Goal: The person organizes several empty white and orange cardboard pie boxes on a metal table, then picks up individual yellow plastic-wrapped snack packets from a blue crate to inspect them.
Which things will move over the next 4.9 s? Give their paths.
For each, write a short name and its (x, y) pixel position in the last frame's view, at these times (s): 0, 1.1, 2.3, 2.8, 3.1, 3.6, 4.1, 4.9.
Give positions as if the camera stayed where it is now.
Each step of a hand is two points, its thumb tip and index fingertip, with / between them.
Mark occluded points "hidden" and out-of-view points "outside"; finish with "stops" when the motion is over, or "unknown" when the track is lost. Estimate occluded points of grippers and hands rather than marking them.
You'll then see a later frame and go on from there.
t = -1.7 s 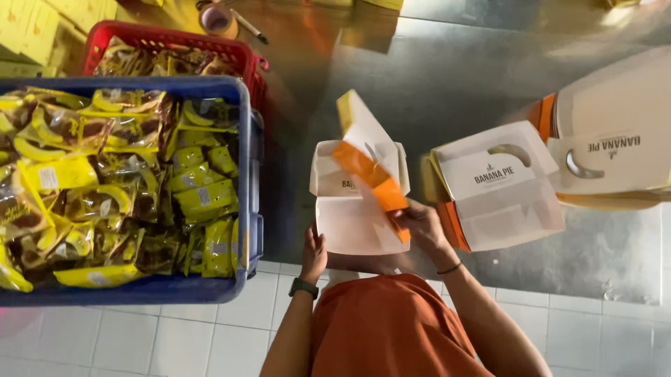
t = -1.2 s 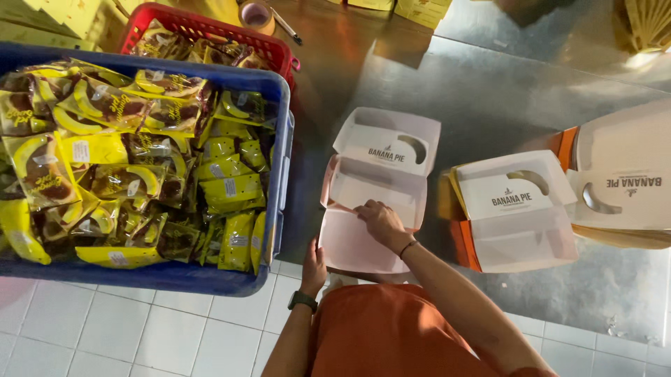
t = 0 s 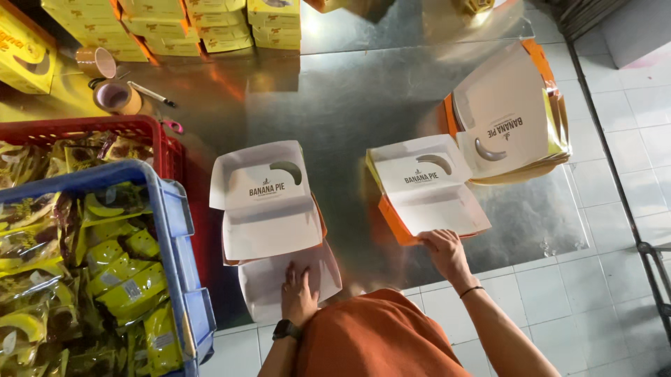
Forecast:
white and orange pie box: (430, 194) (381, 193) (258, 166) (271, 171) stops
white and orange pie box: hidden hidden (358, 175) (367, 169) (388, 150) (260, 111) (271, 113) (265, 118)
left hand: (321, 293)/(310, 269) (309, 307)/(302, 276) (307, 304)/(298, 275) stops
right hand: (421, 246)/(421, 245) (377, 245)/(375, 228) (286, 204)/(278, 208) (342, 216)/(345, 187) (377, 196)/(371, 188) (303, 150)/(289, 149) (303, 149)/(289, 133) (268, 216)/(265, 199)

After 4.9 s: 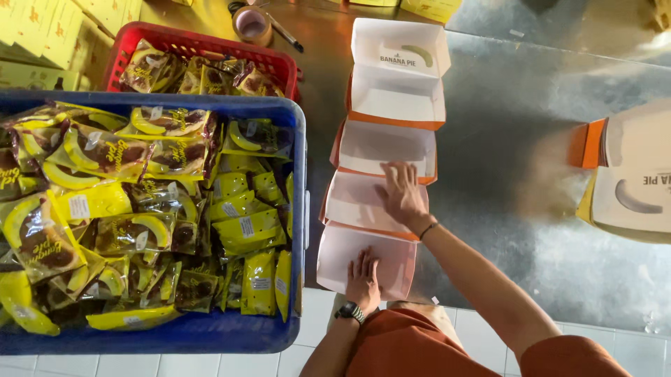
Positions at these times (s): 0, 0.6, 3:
right hand: (377, 194)/(380, 175) (368, 239)/(374, 214) outside/(666, 255)

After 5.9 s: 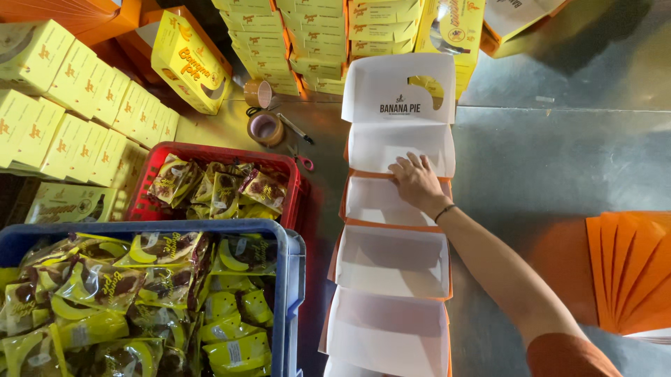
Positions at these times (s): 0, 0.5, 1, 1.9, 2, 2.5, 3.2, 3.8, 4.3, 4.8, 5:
stack of nested pie boxes: (632, 272) (632, 272) (632, 272) (632, 272) (632, 272) outside outside outside (526, 315) (513, 295) (508, 284)
right hand: (386, 182)/(389, 172) (392, 171)/(403, 151) (395, 230)/(397, 221) outside/(448, 354) (513, 363)/(542, 355) (646, 335)/(651, 344) outside outside outside outside outside

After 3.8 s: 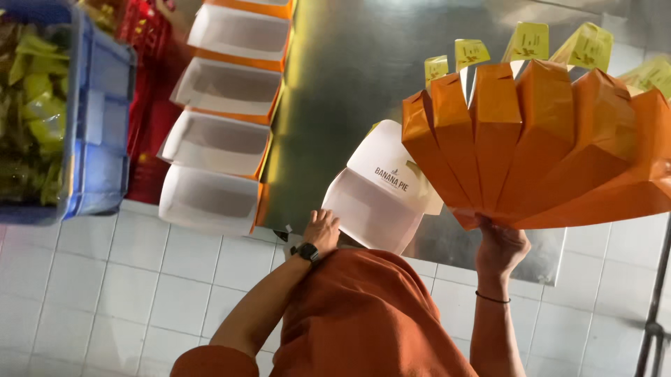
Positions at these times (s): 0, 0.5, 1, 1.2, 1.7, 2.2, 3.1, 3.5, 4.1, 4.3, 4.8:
stack of nested pie boxes: (535, 141) (312, 143) (310, 136) (308, 127) (343, 100) (321, 87) (324, 64) (366, 8) (341, 22) (345, 22) (342, 16)
white and orange pie box: (377, 199) (317, 228) (309, 221) stops
white and orange pie box: hidden hidden hidden hidden hidden hidden (309, 126) (319, 117) stops
left hand: (341, 237)/(339, 228) (299, 252)/(294, 240) (291, 256)/(287, 237) (289, 254)/(284, 237) (293, 254)/(285, 236) (289, 253)/(279, 241) (288, 258)/(282, 241) stops
right hand: (481, 223)/(494, 223) (342, 215)/(351, 222) (325, 206)/(333, 209) (333, 198)/(338, 199) (341, 187)/(342, 192) (346, 158)/(349, 164) (344, 126)/(353, 126) (372, 90)/(378, 93) (364, 95)/(373, 101) (371, 96)/(368, 104) (355, 90)/(350, 94)

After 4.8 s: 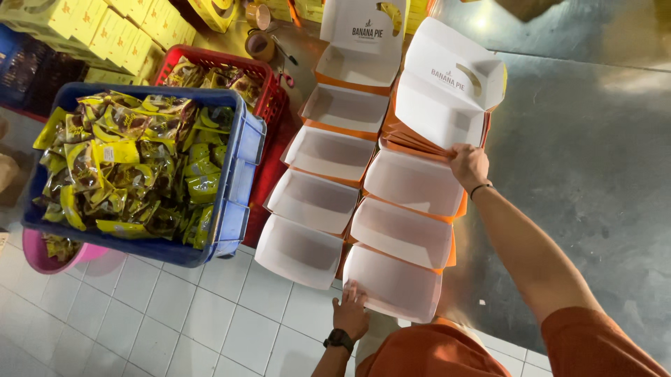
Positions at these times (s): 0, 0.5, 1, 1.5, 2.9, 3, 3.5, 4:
stack of nested pie boxes: (446, 96) (454, 67) (520, 29) (461, 57) (587, 167) (582, 171) (580, 178) (580, 178)
right hand: (453, 161)/(447, 164) (472, 123)/(470, 125) (517, 73)/(522, 79) (468, 105)/(460, 108) (559, 218)/(555, 215) (536, 222)/(562, 203) (489, 163)/(477, 173) (478, 165)/(484, 172)

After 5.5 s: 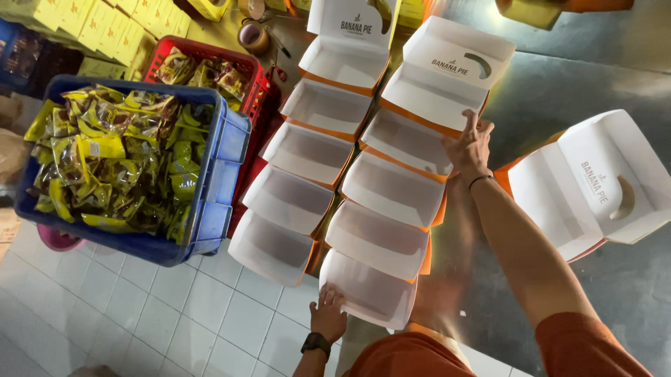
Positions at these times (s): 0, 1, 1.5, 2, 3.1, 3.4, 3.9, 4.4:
white and orange pie box: (367, 289) (364, 280) (345, 280) (342, 283) (341, 276) stops
left hand: (345, 318)/(345, 305) (338, 313)/(337, 294) (319, 304)/(324, 287) (301, 314)/(307, 299) (296, 285)/(290, 267) (317, 263)/(301, 243) (299, 273)/(304, 249) (307, 269)/(295, 245)
right hand: (444, 145)/(463, 122) (370, 250)/(380, 205) (366, 278)/(397, 254) (389, 290)/(400, 259) (411, 269)/(414, 266) (357, 293)/(399, 275) (387, 268)/(388, 269) (410, 303)/(427, 287)

